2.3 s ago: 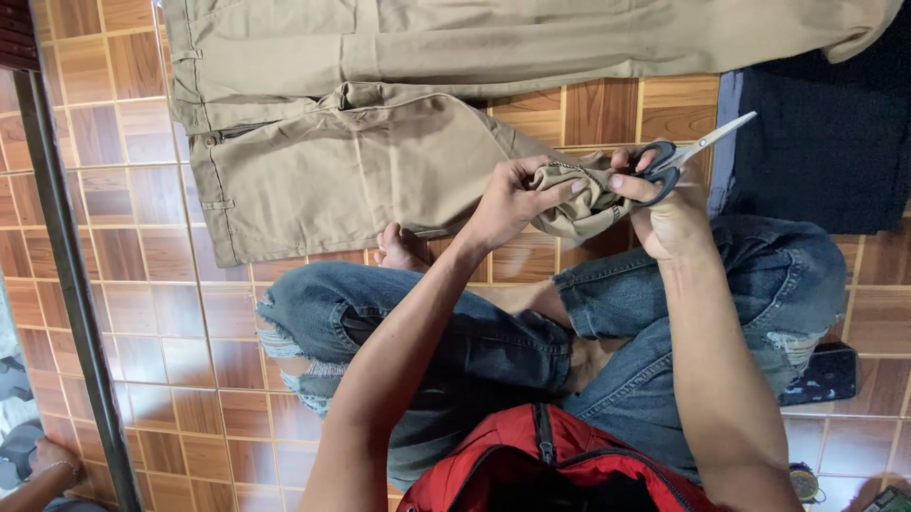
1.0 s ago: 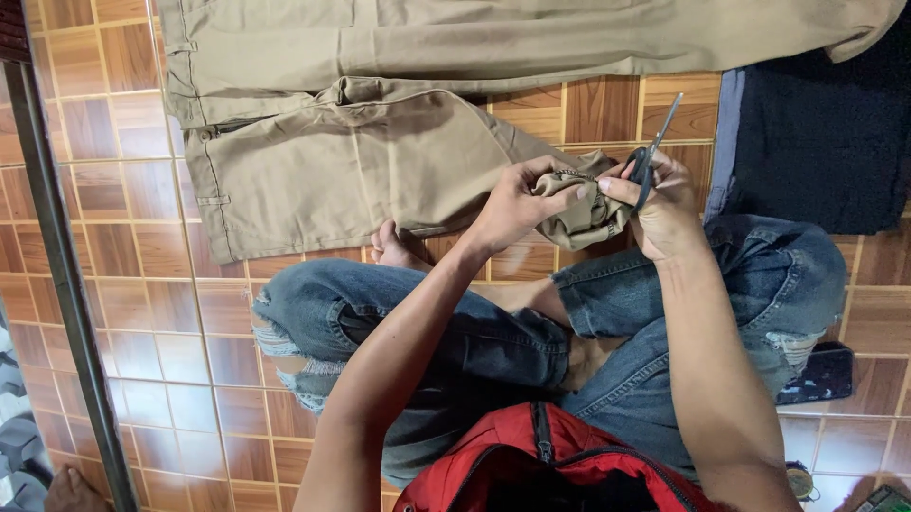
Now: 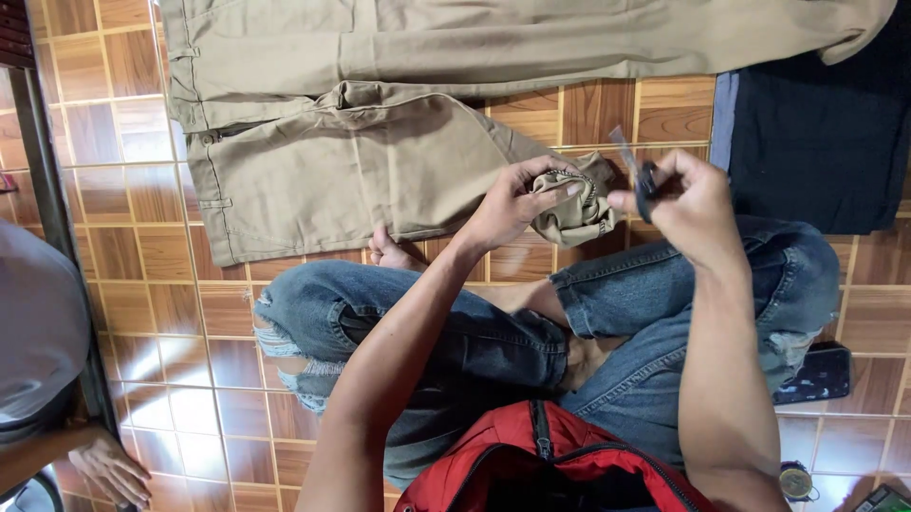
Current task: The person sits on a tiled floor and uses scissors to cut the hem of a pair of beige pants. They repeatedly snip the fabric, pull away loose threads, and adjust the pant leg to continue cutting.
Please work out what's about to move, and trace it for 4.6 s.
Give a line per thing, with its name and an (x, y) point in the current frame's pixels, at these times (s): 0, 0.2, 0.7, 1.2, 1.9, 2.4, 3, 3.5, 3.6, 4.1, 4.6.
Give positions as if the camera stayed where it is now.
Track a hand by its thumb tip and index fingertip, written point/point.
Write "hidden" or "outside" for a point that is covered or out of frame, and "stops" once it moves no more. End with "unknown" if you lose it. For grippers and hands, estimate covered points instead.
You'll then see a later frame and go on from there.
black-handled scissors: (638, 175) (646, 197) (644, 155) (648, 159) (626, 209) (621, 211) (625, 188) (688, 116) (676, 122) (695, 108) (695, 108)
beige pants: (434, 114) (433, 115) (438, 115) (440, 117) (438, 115) (437, 116) (437, 114) (458, 118) (457, 116) (461, 117) (448, 118)
left hand: (573, 192)/(573, 176) (572, 190)/(579, 178) (574, 195)/(573, 182) (577, 195)/(573, 180) (569, 187)/(571, 178) (576, 182)/(573, 170) (574, 182)/(570, 166) (588, 200)/(562, 181) (583, 197)/(572, 179) (579, 246)/(593, 177) (581, 233)/(577, 216)
right hand: (614, 200)/(650, 189) (634, 224)/(665, 205) (587, 179)/(618, 168) (592, 183)/(623, 173) (612, 250)/(649, 232) (630, 236)/(639, 231) (635, 223)/(636, 222) (700, 147)/(710, 153) (689, 150)/(696, 153) (623, 169)/(619, 134) (608, 231)/(615, 214)

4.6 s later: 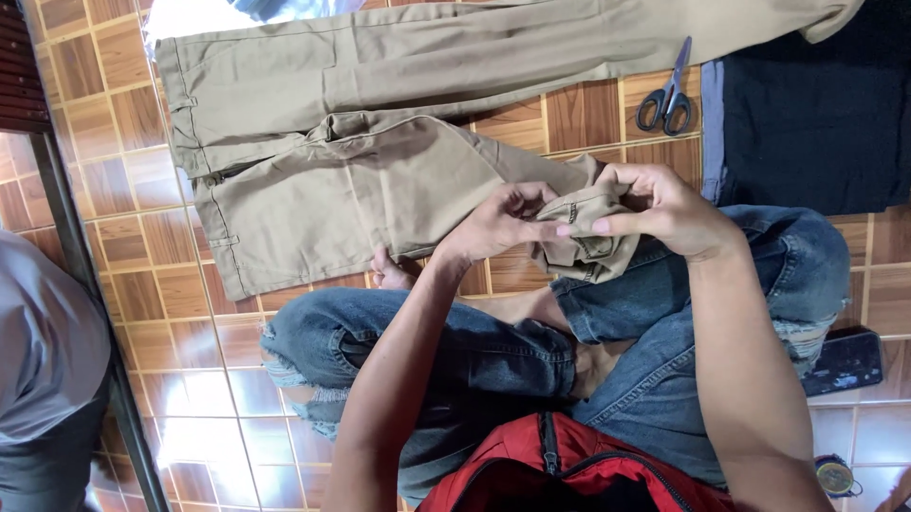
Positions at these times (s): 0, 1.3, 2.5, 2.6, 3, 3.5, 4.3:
left hand: (565, 233)/(561, 217) (568, 213)/(569, 196) (563, 204)/(563, 204) (563, 206)/(562, 203) (567, 206)/(565, 203) (566, 207)/(565, 197) (561, 206)/(554, 190)
right hand: (592, 228)/(598, 211) (596, 201)/(591, 196) (577, 204)/(576, 191) (574, 202)/(575, 191) (584, 184)/(576, 183) (585, 203)/(580, 192) (639, 129)/(672, 126)

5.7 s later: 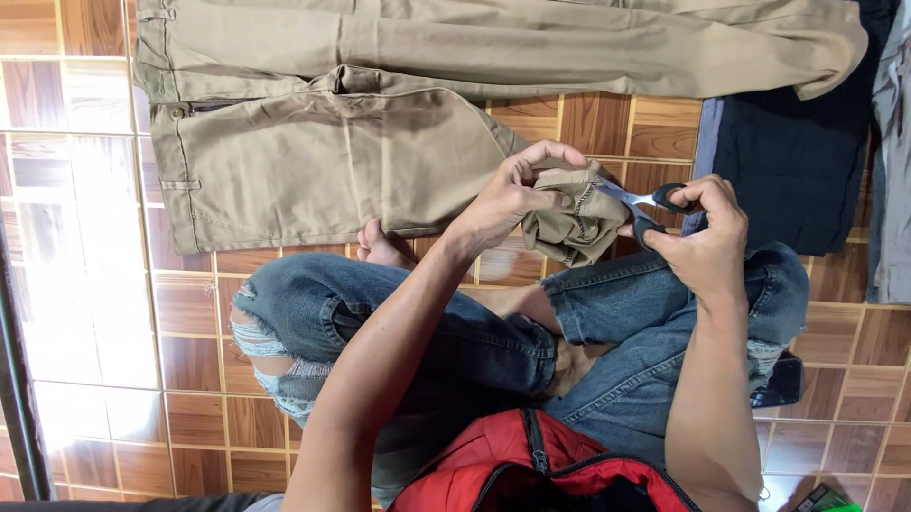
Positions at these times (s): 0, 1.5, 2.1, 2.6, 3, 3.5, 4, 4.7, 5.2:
black-handled scissors: (645, 203) (639, 203) (642, 206) (641, 210) (740, 127) (762, 130) stops
left hand: (562, 208)/(579, 165) (573, 194)/(584, 165) (572, 190)/(582, 179) (569, 187)/(583, 180) (578, 201)/(579, 197) (541, 212)/(582, 149) (564, 213)/(567, 202) (582, 208)/(576, 185) (671, 258)/(681, 244)
right hand: (634, 228)/(678, 204) (649, 223)/(675, 205) (653, 217)/(679, 204) (648, 225)/(670, 209) (705, 148)/(753, 197) (717, 167)/(716, 135) (624, 203)/(627, 169) (638, 200)/(646, 177) (686, 172)/(698, 151)

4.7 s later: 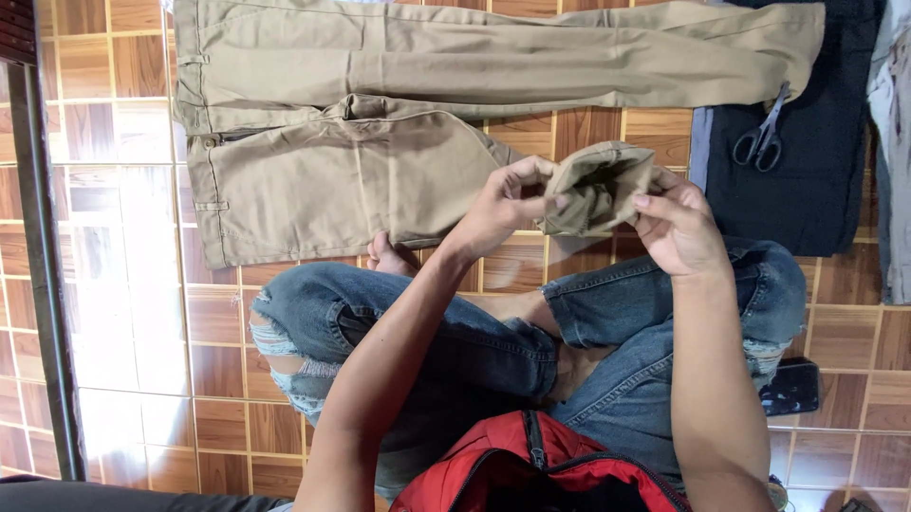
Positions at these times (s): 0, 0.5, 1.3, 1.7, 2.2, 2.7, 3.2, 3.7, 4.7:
beige pants: (441, 128) (445, 126) (499, 112) (458, 84) (435, 119) (425, 140) (419, 143) (418, 128) (413, 148)
left hand: (575, 212)/(569, 190) (665, 258)/(671, 244) (507, 103)/(501, 80) (464, 21)/outside (535, 198)/(538, 191) (575, 195)/(559, 186) (569, 193)/(553, 188) (526, 213)/(527, 198) (497, 182)/(500, 197)
right hand: (634, 206)/(641, 183) (678, 177)/(689, 158) (900, 162)/outside (632, 199)/(640, 183) (581, 257)/(579, 258) (584, 213)/(599, 207) (599, 219)/(607, 202) (542, 221)/(544, 206) (569, 188)/(563, 202)

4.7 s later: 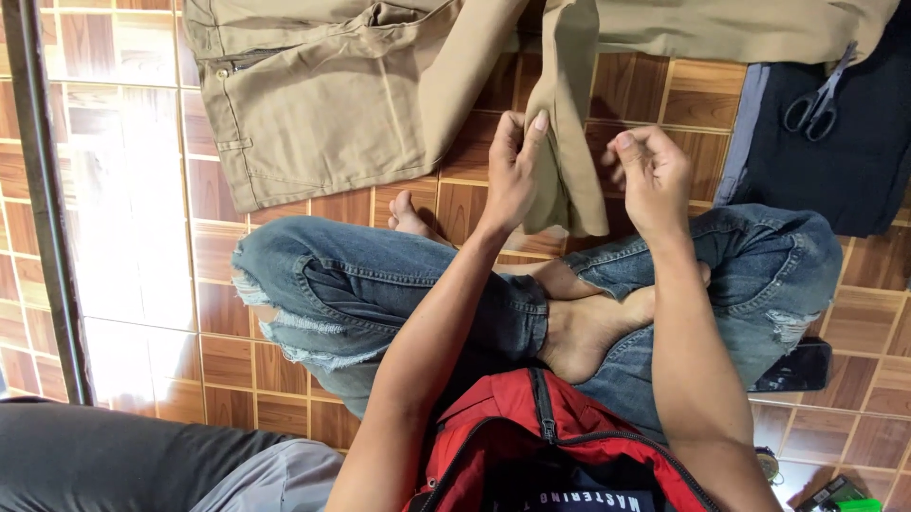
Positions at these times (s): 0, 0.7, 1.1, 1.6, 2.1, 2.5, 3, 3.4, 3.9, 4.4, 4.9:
beige pants: (453, 74) (475, 77) (467, 85) (470, 92) (478, 96) (481, 86) (510, 85) (546, 30) (533, 32) (526, 34) (513, 45)
left hand: (544, 120)/(544, 138) (583, 206)/(551, 209) (563, 191)/(564, 194) (587, 196)/(574, 200) (578, 195)/(579, 189) (629, 248)/(578, 203) (445, 32)/(451, 53) (464, 63)/(461, 64) (619, 188)/(600, 177) (613, 166)/(584, 151) (595, 163)/(592, 167)
right hand: (623, 132)/(612, 149) (654, 237)/(659, 240) (615, 190)/(615, 190) (609, 231)/(621, 219) (599, 202)/(601, 203) (639, 189)/(630, 182) (719, 175)/(699, 173) (684, 147)/(682, 147) (671, 147)/(668, 148) (674, 141)/(670, 141) (633, 137)/(635, 135)

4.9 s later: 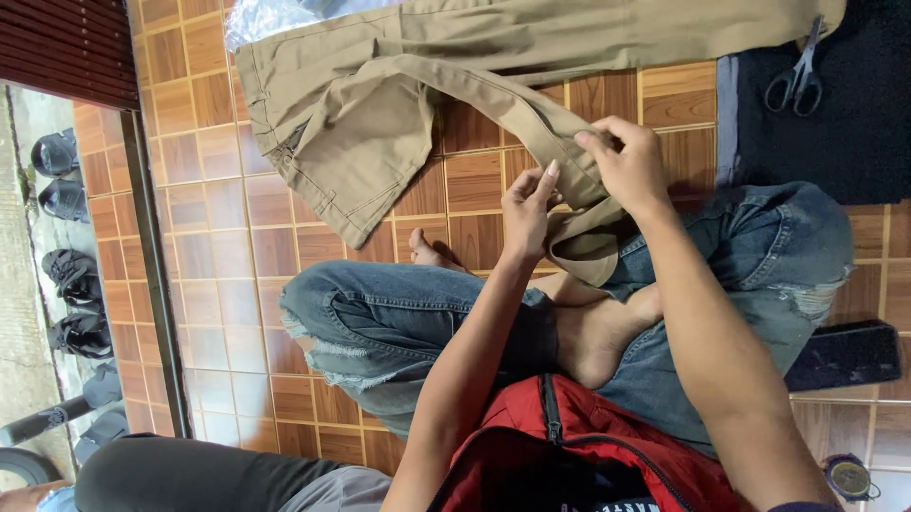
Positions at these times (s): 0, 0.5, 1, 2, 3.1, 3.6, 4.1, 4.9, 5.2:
beige pants: (463, 82) (464, 81) (445, 48) (460, 95) (460, 77) stops
left hand: (557, 166)/(559, 171) (518, 186)/(524, 207) (527, 222)/(518, 237) (559, 145)/(555, 150) (531, 116)/(522, 127) (538, 114)/(535, 113) (520, 99)/(518, 111) (518, 102)/(493, 122) (405, 112)/(424, 113)
right hand: (580, 137)/(583, 135) (574, 165)/(611, 120) (593, 57)/(590, 41) (593, 137)/(591, 147) (583, 43)/(594, 56) (536, 85)/(539, 57) (564, 58)/(561, 60) (548, 71)/(550, 73) (554, 61)/(554, 67)

